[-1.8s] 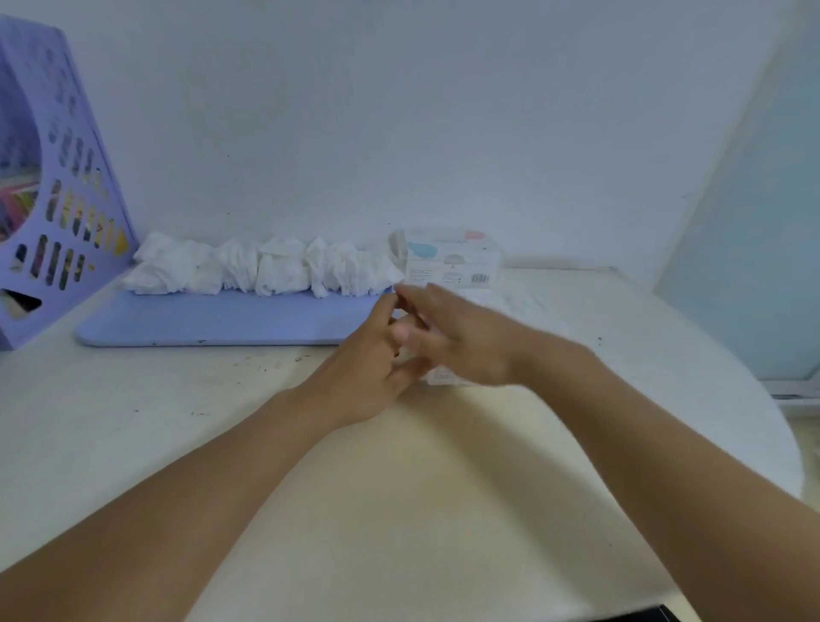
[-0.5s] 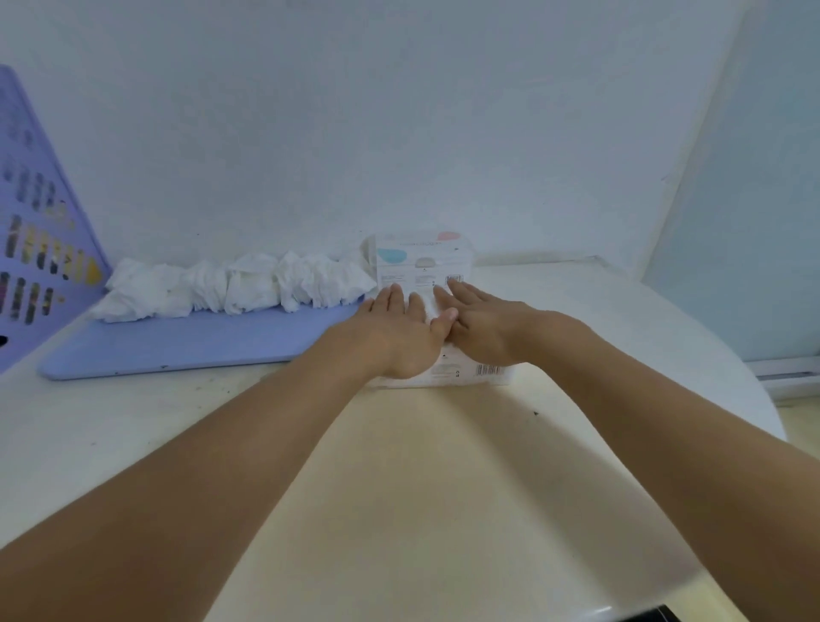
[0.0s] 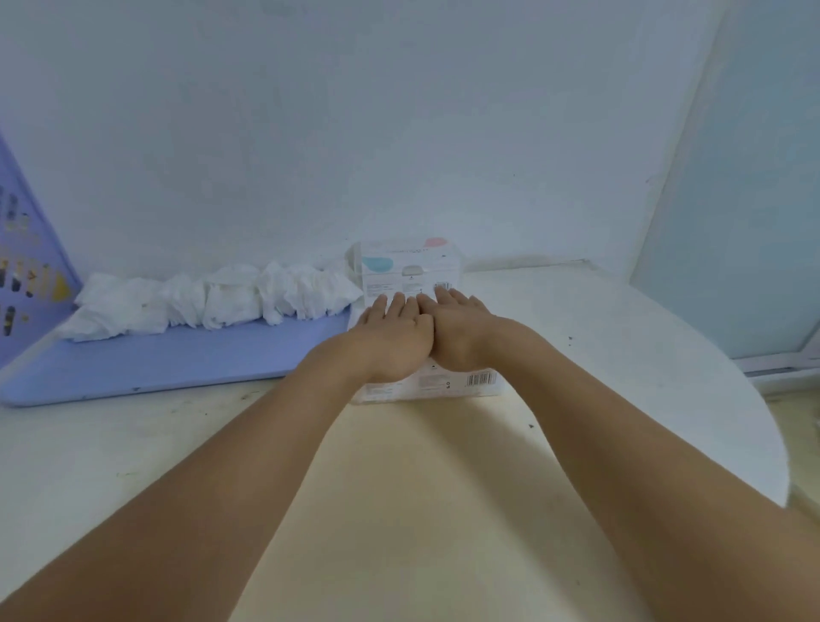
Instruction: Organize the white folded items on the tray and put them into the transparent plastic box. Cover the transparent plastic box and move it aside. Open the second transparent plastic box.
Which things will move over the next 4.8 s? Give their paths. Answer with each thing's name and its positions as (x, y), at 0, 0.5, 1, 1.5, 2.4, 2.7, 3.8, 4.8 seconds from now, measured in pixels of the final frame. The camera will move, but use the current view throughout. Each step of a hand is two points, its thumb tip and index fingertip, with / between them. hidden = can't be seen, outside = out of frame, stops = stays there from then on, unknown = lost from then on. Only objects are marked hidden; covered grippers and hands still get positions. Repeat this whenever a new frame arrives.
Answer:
transparent plastic box with printed lid: (428, 359) (430, 355) (441, 362) (446, 369) (459, 324) (532, 296) (492, 254) (492, 254)
transparent plastic box with printed lid: (407, 267) (407, 267) (407, 267) (407, 267) (407, 267) (407, 267) (383, 267) (419, 319)
left hand: (414, 318)/(404, 296) (369, 254)/(364, 236) (356, 316)/(369, 306) (388, 290)/(401, 323) (437, 340)/(408, 286) (407, 340)/(398, 298) (356, 314)/(341, 294) (418, 350)/(377, 307)
right hand: (420, 341)/(417, 293) (508, 252)/(489, 250) (491, 314)/(484, 305) (498, 269)/(493, 324) (451, 325)/(455, 297) (565, 308)/(537, 276) (402, 271)/(407, 256) (464, 195)/(465, 176)

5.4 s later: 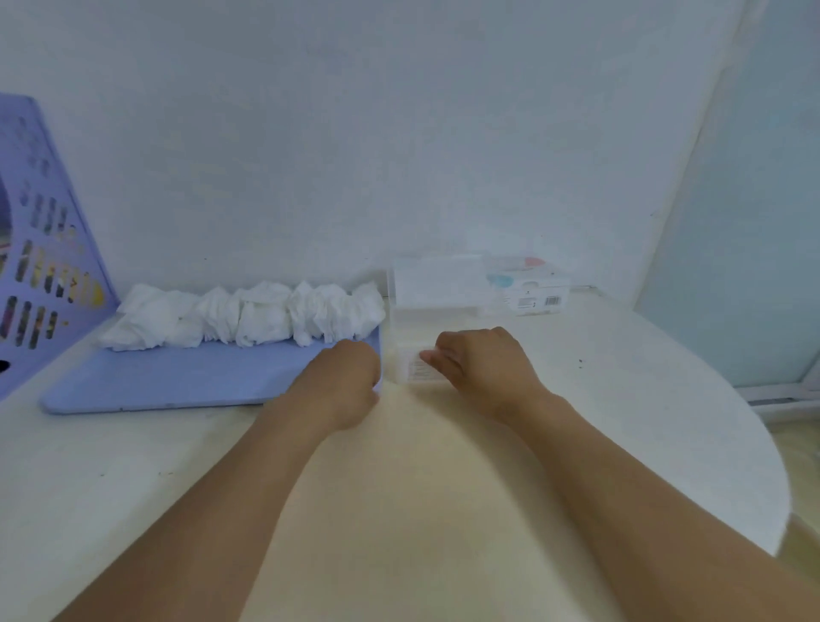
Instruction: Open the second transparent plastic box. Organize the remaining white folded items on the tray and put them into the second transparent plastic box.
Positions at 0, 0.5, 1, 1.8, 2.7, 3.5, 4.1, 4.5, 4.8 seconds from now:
transparent plastic box with printed lid: (442, 336) (511, 365) stops
lavender plastic tray: (224, 372) (233, 401) (236, 409) stops
bunch of white folded cotton pads: (359, 313) (359, 313) (359, 313) (396, 339) (329, 336) (334, 339) (359, 313) stops
left hand: (372, 392)/(357, 395) (411, 427)/(375, 445) (385, 377)/(361, 358) (385, 371)/(371, 374) (328, 319)/(332, 318) (336, 322)/(333, 316) (321, 308)/(345, 306) (315, 286)/(353, 297) (336, 307)/(351, 306)
right hand: (424, 350)/(463, 370) (412, 312)/(453, 340) (400, 375)/(412, 305) (401, 335)/(415, 332) (397, 299)/(425, 298) (413, 313)/(435, 277) (361, 297)/(368, 272) (352, 317)/(359, 289) (355, 311)/(364, 317)

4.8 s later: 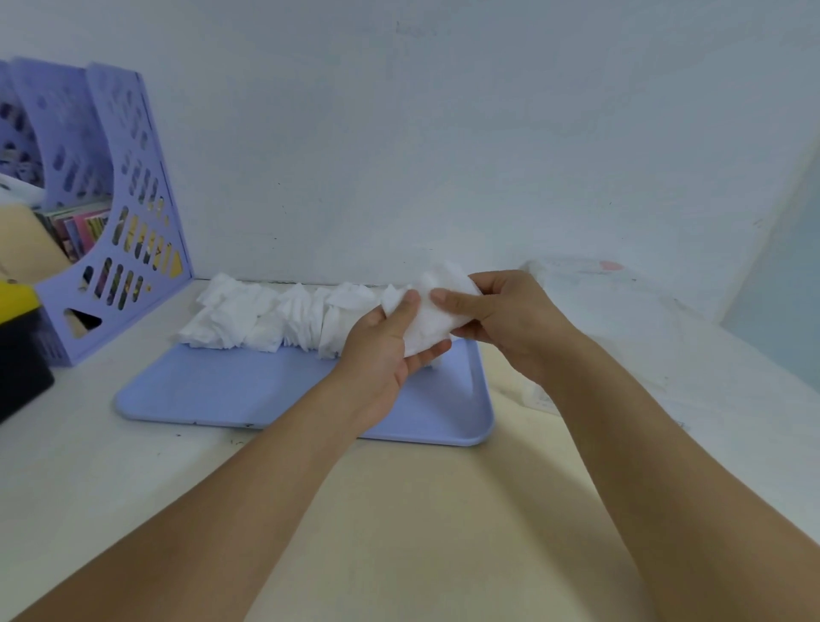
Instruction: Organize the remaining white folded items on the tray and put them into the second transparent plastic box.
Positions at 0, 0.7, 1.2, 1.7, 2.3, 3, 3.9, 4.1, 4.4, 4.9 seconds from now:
bunch of white folded cotton pads: (429, 309) (423, 305) (422, 311) (419, 306) (422, 303) (428, 305) (408, 297) (413, 304) (418, 308) (420, 303)
left hand: (413, 292)/(426, 293) (412, 305)/(428, 292) (412, 289)/(427, 292) (406, 281)/(425, 285) (404, 290)/(421, 284) (409, 275)/(434, 280) (431, 294)/(422, 283) (439, 293)/(436, 290) (421, 277)/(444, 286) (391, 263)/(454, 281)
right hand: (434, 298)/(439, 306) (429, 282)/(435, 307) (429, 281)/(437, 293) (458, 288)/(446, 286) (440, 298)/(438, 290) (438, 299)/(446, 299) (391, 280)/(422, 245) (395, 284)/(424, 243) (397, 311)/(432, 215) (387, 333)/(414, 230)

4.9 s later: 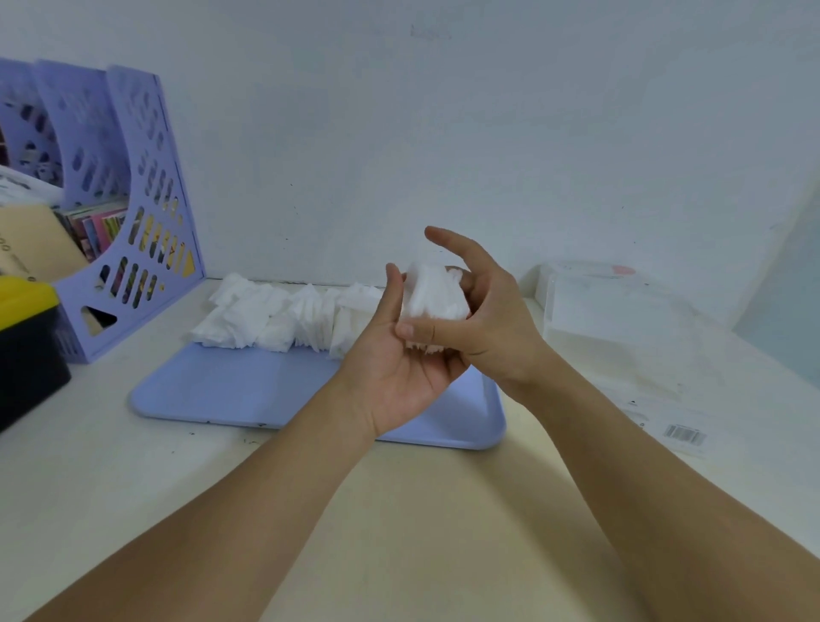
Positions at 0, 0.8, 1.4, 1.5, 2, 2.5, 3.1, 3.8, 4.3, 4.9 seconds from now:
transparent plastic box with printed lid: (623, 381) (623, 381) (623, 381) (623, 381) (623, 381) (623, 381) (623, 381) (630, 379) (605, 381) (596, 376)
bunch of white folded cotton pads: (433, 305) (437, 320) (441, 328) (441, 329) (431, 330) (426, 335) (466, 320) (634, 358) (654, 376) (633, 360)
left hand: (405, 266)/(468, 284) (429, 287)/(461, 294) (446, 293)/(476, 305) (452, 299)/(476, 307) (449, 297)/(465, 299) (461, 346)/(473, 325) (474, 342)/(474, 322) (595, 406)/(541, 414) (584, 402)/(540, 414) (571, 364)/(555, 336)
right hand: (401, 336)/(428, 232) (431, 352)/(431, 258) (426, 370)/(417, 273) (429, 374)/(417, 269) (425, 375)/(412, 274) (461, 353)/(407, 309) (460, 325)/(459, 315) (619, 356)/(661, 352) (626, 365)/(658, 342) (593, 314)/(632, 286)

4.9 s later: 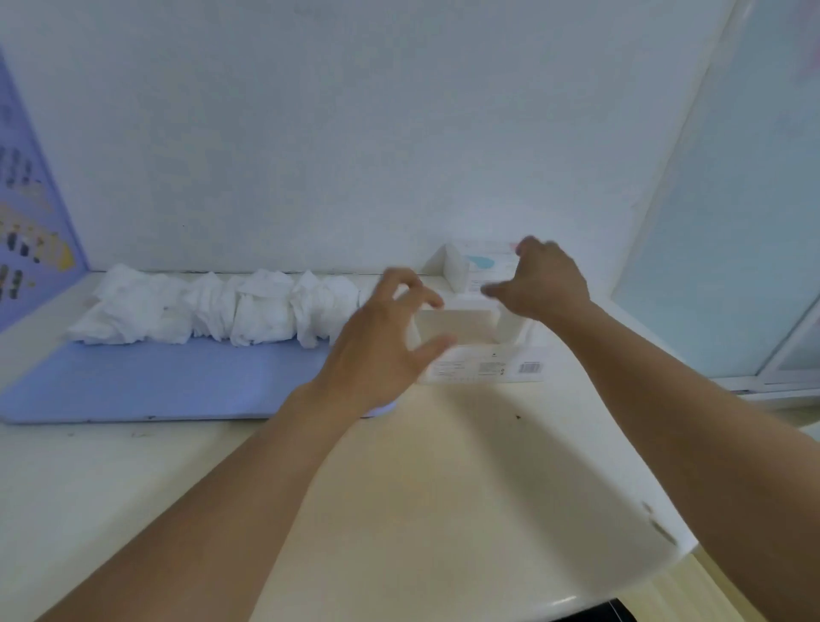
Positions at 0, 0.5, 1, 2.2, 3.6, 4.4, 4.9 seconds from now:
bunch of white folded cotton pads: (322, 307) (322, 307) (323, 320) (268, 299) (341, 305) (348, 293) (345, 296)
left hand: (450, 332)/(438, 309) (269, 323)/(285, 293) (306, 335)/(308, 299) (245, 274)/(257, 275) (324, 284)/(355, 295) (324, 274)/(356, 305) (316, 301)/(340, 301)
right hand: (479, 287)/(512, 261) (308, 354)/(327, 283) (317, 333)/(323, 301) (305, 319)/(322, 280) (360, 287)/(335, 248) (312, 327)/(316, 241) (316, 317)/(323, 242)

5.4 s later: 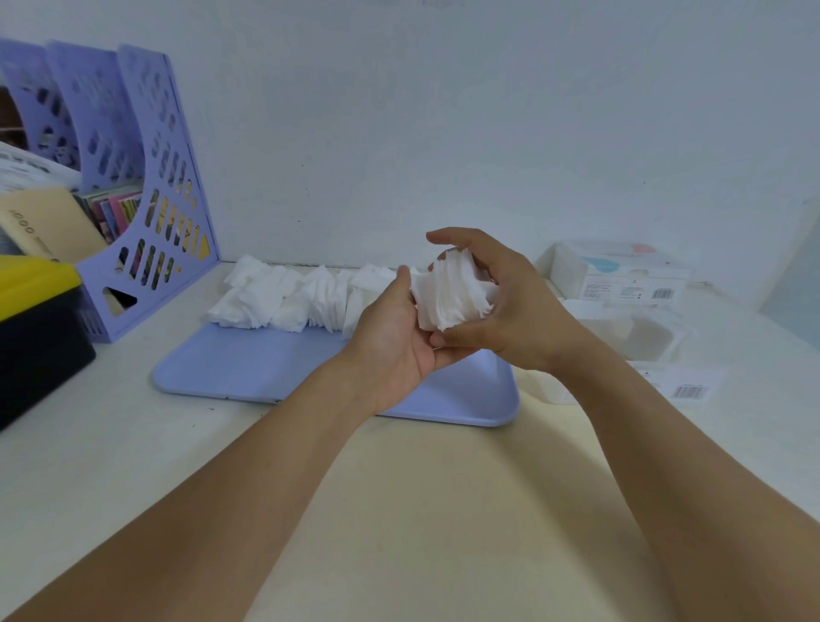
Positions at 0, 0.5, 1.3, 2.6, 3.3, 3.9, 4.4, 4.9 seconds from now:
left hand: (405, 268)/(462, 275) (427, 269)/(470, 275) (434, 313)/(468, 304) (429, 313)/(462, 308) (442, 272)/(478, 285) (426, 279)/(466, 288) (430, 291)/(467, 288) (426, 292)/(467, 284)
right hand: (437, 342)/(433, 241) (438, 346)/(425, 245) (447, 331)/(448, 242) (443, 332)/(438, 242) (432, 347)/(430, 237) (433, 339)/(436, 243) (439, 343)/(437, 247) (438, 321)/(442, 239)

